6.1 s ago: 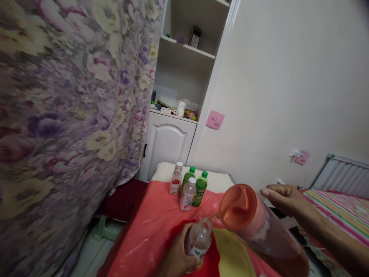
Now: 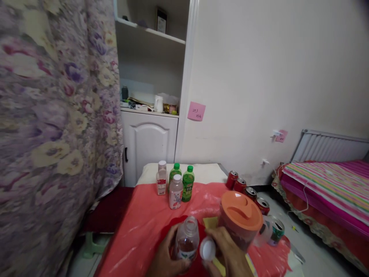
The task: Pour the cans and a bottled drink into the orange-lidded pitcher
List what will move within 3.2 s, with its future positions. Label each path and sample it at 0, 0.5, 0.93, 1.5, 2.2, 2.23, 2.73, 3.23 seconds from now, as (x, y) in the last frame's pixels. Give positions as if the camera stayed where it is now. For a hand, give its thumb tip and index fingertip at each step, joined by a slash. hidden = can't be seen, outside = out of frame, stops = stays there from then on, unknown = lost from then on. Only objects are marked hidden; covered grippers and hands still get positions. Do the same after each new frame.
clear plastic bottle with white label: (187, 242) (185, 245) stops
left hand: (190, 263)/(186, 227) (184, 270)/(186, 229) (184, 274)/(189, 230) outside/(190, 232) (184, 274)/(188, 230) (184, 275)/(187, 230) stops

